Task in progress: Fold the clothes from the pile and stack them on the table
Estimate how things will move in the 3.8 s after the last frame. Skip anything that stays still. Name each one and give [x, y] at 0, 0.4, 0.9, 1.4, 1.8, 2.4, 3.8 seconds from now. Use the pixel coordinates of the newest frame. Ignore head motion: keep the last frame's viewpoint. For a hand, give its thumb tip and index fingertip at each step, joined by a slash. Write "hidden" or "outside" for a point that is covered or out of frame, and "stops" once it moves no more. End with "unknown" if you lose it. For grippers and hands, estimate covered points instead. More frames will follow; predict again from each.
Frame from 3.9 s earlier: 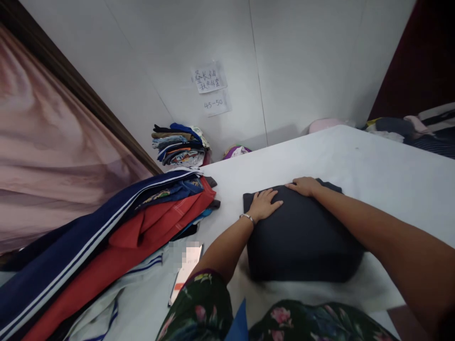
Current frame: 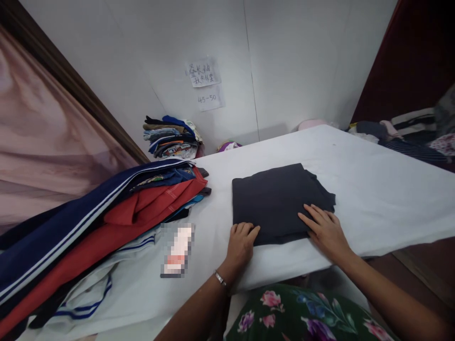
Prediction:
dark gray folded garment: [280, 204] [281, 204] [281, 204] [280, 207] [283, 208] [283, 208] [287, 215]
left hand: [250, 236]/[260, 227] [258, 240]/[260, 223] [277, 228]/[270, 207] [277, 229]/[270, 207] [275, 225]/[269, 207] [259, 187]/[251, 182] [259, 176]/[256, 182]
right hand: [310, 226]/[298, 214] [304, 223]/[291, 206] [290, 206]/[292, 192] [278, 176]/[283, 165] [284, 180]/[289, 172] [284, 179]/[289, 172] [273, 171]/[281, 174]

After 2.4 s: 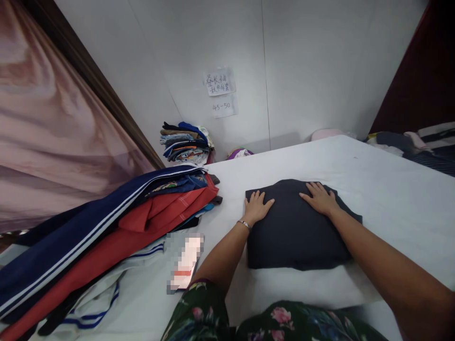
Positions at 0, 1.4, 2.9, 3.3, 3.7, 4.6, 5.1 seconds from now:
left hand: [273, 199]/[264, 193] [272, 186]/[268, 192] [303, 253]/[297, 227] [297, 253]/[297, 232] [294, 245]/[296, 235] [300, 259]/[301, 243] [297, 254]/[299, 247]
right hand: [301, 193]/[305, 184] [287, 182]/[296, 185] [341, 256]/[328, 228] [337, 262]/[322, 231] [332, 247]/[319, 222] [337, 247]/[321, 229] [308, 235]/[300, 216]

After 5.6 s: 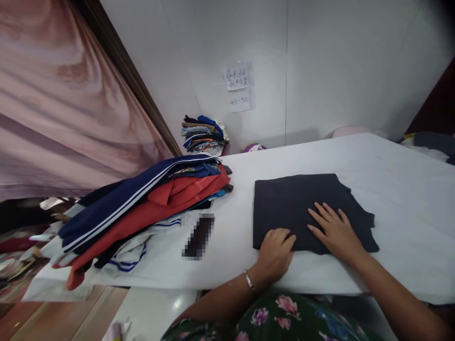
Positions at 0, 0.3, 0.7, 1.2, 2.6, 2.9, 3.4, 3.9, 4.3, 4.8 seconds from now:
dark gray folded garment: [309, 213] [310, 214] [307, 215] [300, 215] [302, 216] [301, 217] [298, 218] [301, 221] [302, 221] [300, 225]
left hand: [291, 250]/[294, 237] [270, 251]/[271, 242] [264, 225]/[264, 219] [266, 219]/[263, 206] [260, 202]/[260, 201] [259, 206]/[257, 204] [272, 183]/[271, 178] [278, 182]/[276, 181] [277, 176]/[277, 179] [277, 181]/[275, 185]
right hand: [310, 227]/[307, 211] [311, 228]/[308, 211] [310, 212]/[310, 198] [311, 204]/[315, 195] [341, 198]/[344, 187] [337, 201]/[340, 191] [291, 174]/[290, 166] [296, 179]/[296, 172] [289, 176]/[296, 181] [286, 179]/[296, 181]

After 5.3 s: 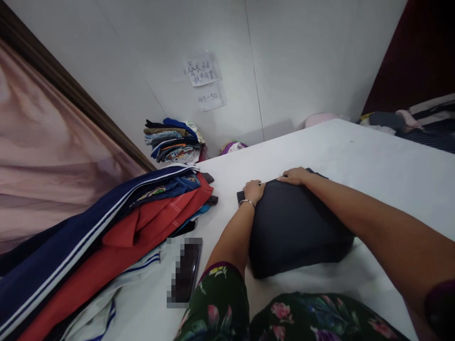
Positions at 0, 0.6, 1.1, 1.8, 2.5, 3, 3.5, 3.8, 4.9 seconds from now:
dark gray folded garment: [296, 225] [295, 219] [297, 219] [291, 217] [287, 210] [303, 171] [295, 221] [298, 223] [301, 217]
left hand: [265, 182]/[262, 183] [259, 187]/[252, 192] [256, 193]/[255, 187] [239, 237]/[253, 219] [249, 221]/[254, 204] [250, 188]/[246, 181] [248, 218]/[254, 223] [247, 215]/[242, 220] [277, 254]/[287, 238]
right hand: [277, 179]/[284, 178] [309, 175]/[308, 165] [372, 250]/[352, 228] [349, 224]/[324, 216] [340, 197]/[327, 185] [337, 122]/[340, 101] [292, 170]/[290, 164] [304, 174]/[301, 165] [333, 245]/[317, 229]

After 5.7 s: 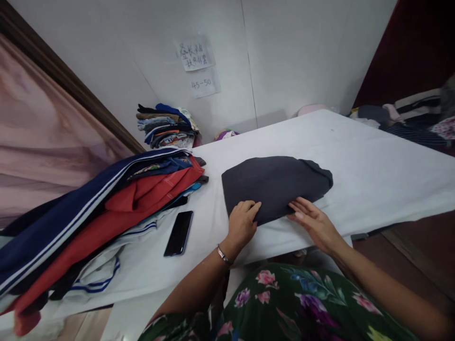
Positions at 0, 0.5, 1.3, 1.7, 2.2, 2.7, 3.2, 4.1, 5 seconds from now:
dark gray folded garment: [274, 188] [273, 186] [273, 189] [272, 187] [272, 188] [272, 191] [273, 190] [273, 198] [276, 202]
left hand: [251, 217]/[262, 203] [269, 204]/[273, 196] [281, 213]/[277, 201] [281, 210]/[289, 203] [279, 211]/[288, 204] [279, 221]/[286, 211] [258, 200]/[261, 193] [252, 155]/[253, 161] [254, 161]/[252, 164]
right hand: [296, 211]/[294, 198] [296, 213]/[292, 201] [297, 205]/[298, 202] [300, 204]/[300, 200] [301, 195]/[303, 185] [302, 209]/[301, 189] [288, 204]/[283, 187] [260, 153]/[263, 155] [269, 162]/[266, 164]

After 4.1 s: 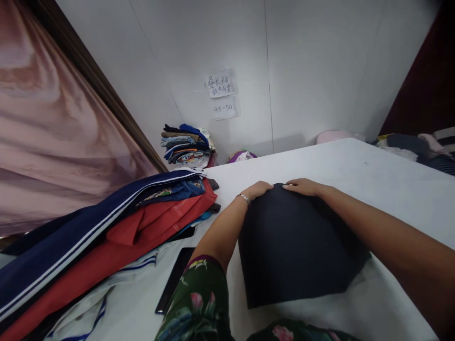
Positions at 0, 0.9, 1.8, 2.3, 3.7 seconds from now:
left hand: [273, 186]/[274, 193] [275, 193]/[272, 194] [275, 204]/[277, 203] [278, 205]/[272, 203] [270, 213]/[266, 208]
right hand: [283, 186]/[285, 187] [292, 195]/[288, 196] [274, 200]/[276, 202] [274, 200]/[276, 201] [309, 234]/[306, 218]

